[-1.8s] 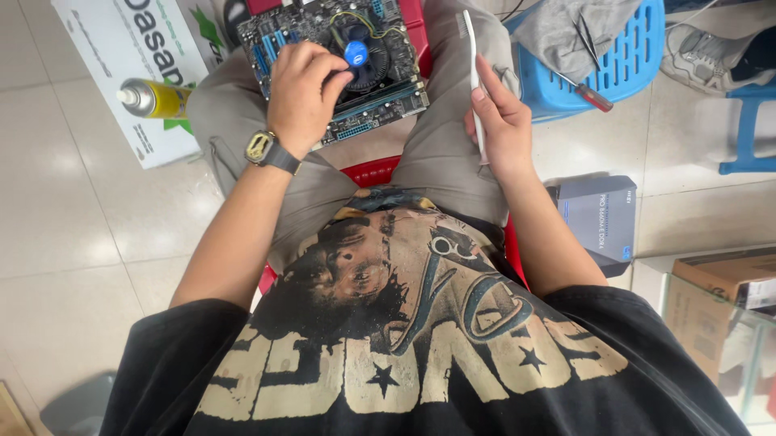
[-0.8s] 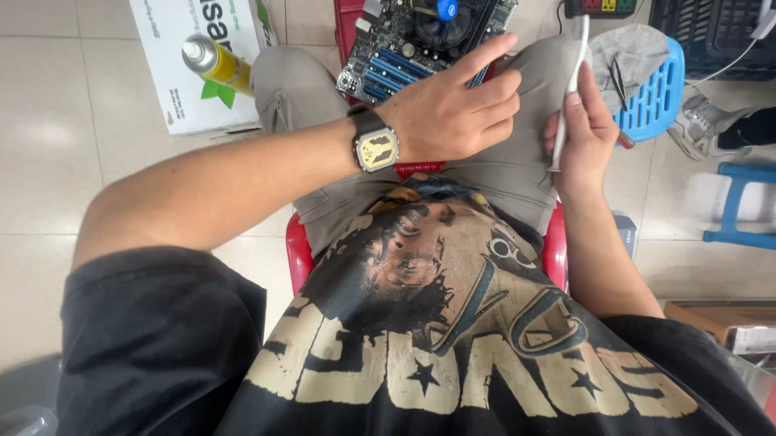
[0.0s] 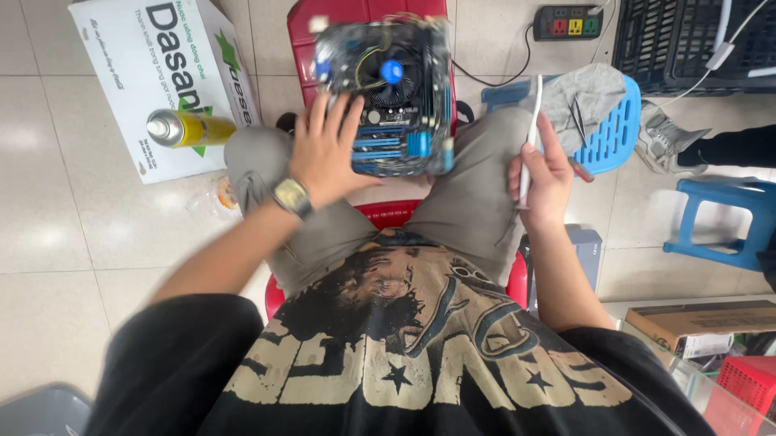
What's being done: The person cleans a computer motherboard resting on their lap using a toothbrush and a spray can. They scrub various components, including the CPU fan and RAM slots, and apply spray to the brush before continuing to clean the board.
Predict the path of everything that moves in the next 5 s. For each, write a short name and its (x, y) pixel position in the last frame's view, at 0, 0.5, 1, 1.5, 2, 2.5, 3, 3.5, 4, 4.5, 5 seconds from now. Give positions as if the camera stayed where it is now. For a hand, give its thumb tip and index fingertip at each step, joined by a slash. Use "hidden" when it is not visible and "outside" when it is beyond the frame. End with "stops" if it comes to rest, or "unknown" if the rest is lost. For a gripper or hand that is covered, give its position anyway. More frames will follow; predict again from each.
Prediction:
computer motherboard with CPU fan: (383, 97) (383, 80) (383, 86) (383, 83) (380, 93) (360, 95) (357, 97) stops
white toothbrush: (531, 139) (405, 131) (416, 127) (405, 156) (418, 139) (398, 107) (407, 121) (407, 96) (411, 92) (415, 96) (420, 109)
left hand: (380, 186)/(362, 99) (398, 174)/(375, 122) (400, 173)/(378, 131) (400, 170)/(384, 140) (404, 169)/(382, 142) (404, 162)/(393, 146) (406, 158)/(393, 146) (405, 156)/(392, 143) (405, 158)/(394, 147) stops
right hand: (528, 146)/(544, 116) (410, 171)/(403, 137) (414, 163)/(415, 129) (402, 193)/(404, 159) (414, 183)/(421, 139) (405, 146)/(401, 113) (420, 153)/(417, 133) (417, 129)/(410, 101) (438, 131)/(414, 95) (427, 129)/(420, 100) (438, 143)/(424, 113)

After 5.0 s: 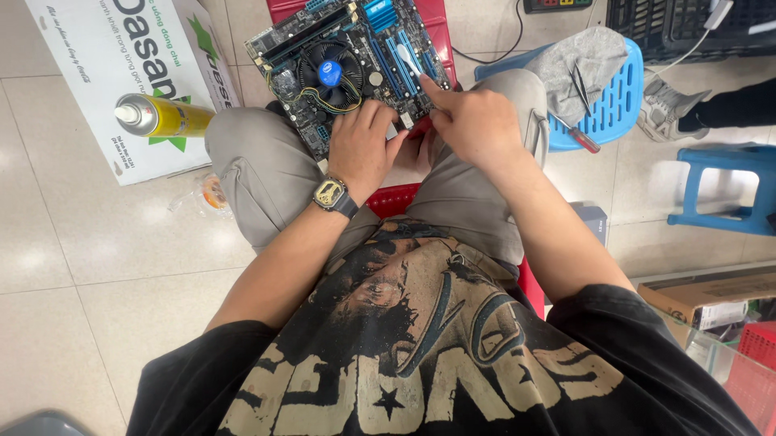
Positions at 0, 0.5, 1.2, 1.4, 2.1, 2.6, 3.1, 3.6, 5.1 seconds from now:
white toothbrush: (418, 74) (418, 68) (402, 80) (410, 96) (422, 116) (426, 39) (432, 67) (520, 32) (508, 23)
left hand: (405, 131)/(393, 122) (404, 129)/(393, 119) (404, 129)/(392, 120) (406, 130)/(391, 118) (404, 130)/(391, 119) (405, 129)/(394, 117) (405, 127)/(393, 116) (392, 163)/(382, 132) (355, 150)/(349, 128)
right hand: (440, 110)/(423, 79) (434, 105)/(427, 78) (418, 110)/(409, 90) (426, 126)/(424, 115) (437, 146)/(428, 122) (441, 73)/(433, 48) (445, 94)/(438, 73) (536, 68)/(534, 30) (518, 14)/(521, 15)

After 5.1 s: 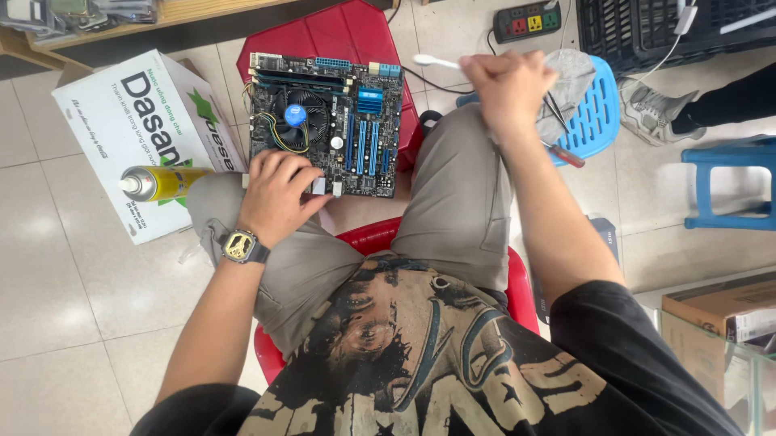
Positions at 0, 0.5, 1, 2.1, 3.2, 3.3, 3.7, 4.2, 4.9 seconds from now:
computer motherboard with CPU fan: (324, 125) (334, 123) (333, 122) (315, 122) (311, 123) (314, 124) (314, 123) (316, 119) (310, 117)
white toothbrush: (456, 65) (427, 86) (443, 72) (438, 58) (420, 100) (414, 119) (393, 101) (375, 80) outside
left hand: (329, 196)/(320, 178) (332, 195)/(321, 173) (335, 192)/(323, 174) (247, 159)/(265, 132) (304, 143)/(253, 101) (305, 142)/(255, 100) (307, 143)/(257, 99) (308, 142)/(262, 101) (305, 141)/(264, 102)
right hand: (463, 58)/(468, 57) (434, 75)/(446, 80) (449, 58)/(460, 73) (443, 45)/(453, 46) (423, 98)/(442, 75) (410, 113)/(429, 89) (393, 91)/(403, 60) (369, 65)/(362, 28) outside

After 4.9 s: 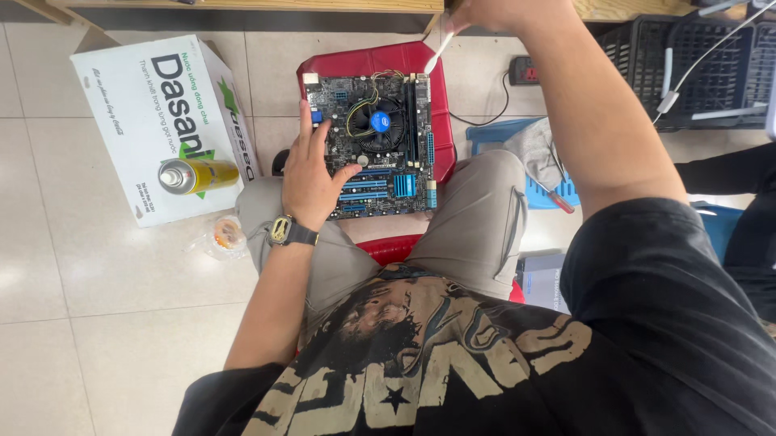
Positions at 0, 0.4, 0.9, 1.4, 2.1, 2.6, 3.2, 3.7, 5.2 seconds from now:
white toothbrush: (445, 42) (479, 78) (454, 83) (463, 89) (472, 85) (467, 96) (473, 97) (473, 95) (451, 87)
left hand: (361, 166)/(330, 124) (361, 166)/(328, 124) (362, 167)/(334, 129) (364, 167)/(337, 130) (364, 165)/(339, 125) (363, 161)/(341, 119) (365, 160)/(345, 118) (365, 161)/(345, 119) (375, 149)/(339, 103)
right hand: (446, 29)/(453, 7) (477, 70)/(498, 55) (456, 74)/(478, 67) (465, 82)/(482, 86) (476, 79)/(495, 85) (475, 89)/(489, 96) (480, 91)/(492, 100) (480, 90)/(493, 98) (460, 105)/(464, 118)

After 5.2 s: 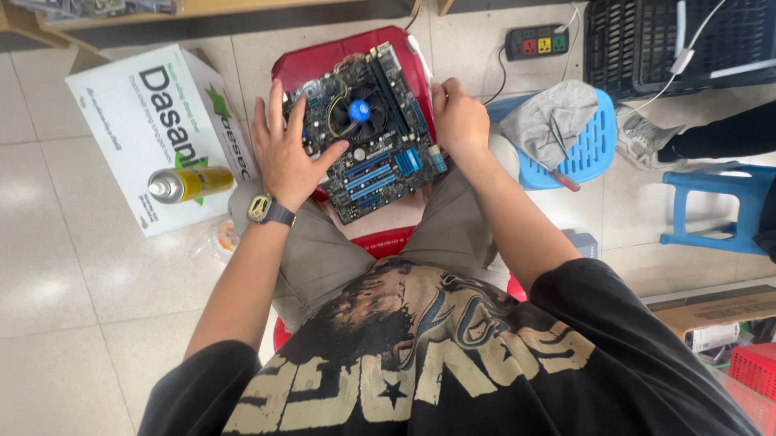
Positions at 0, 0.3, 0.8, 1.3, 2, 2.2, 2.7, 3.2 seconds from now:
white toothbrush: (426, 68) (421, 66) (410, 73) (410, 70) (417, 86) (419, 81) (461, 112) (466, 270)
left hand: (348, 141)/(306, 97) (348, 141)/(307, 97) (348, 141)/(297, 94) (347, 140)/(297, 95) (345, 141)/(299, 99) (345, 142)/(299, 100) (335, 154)/(290, 112) (323, 341)/(329, 350)
right hand: (436, 86)/(444, 100) (431, 84)/(440, 99) (419, 88)/(430, 99) (420, 88)/(431, 97) (427, 103)/(444, 116) (424, 92)/(439, 109) (477, 132)/(478, 135) (472, 300)/(475, 306)

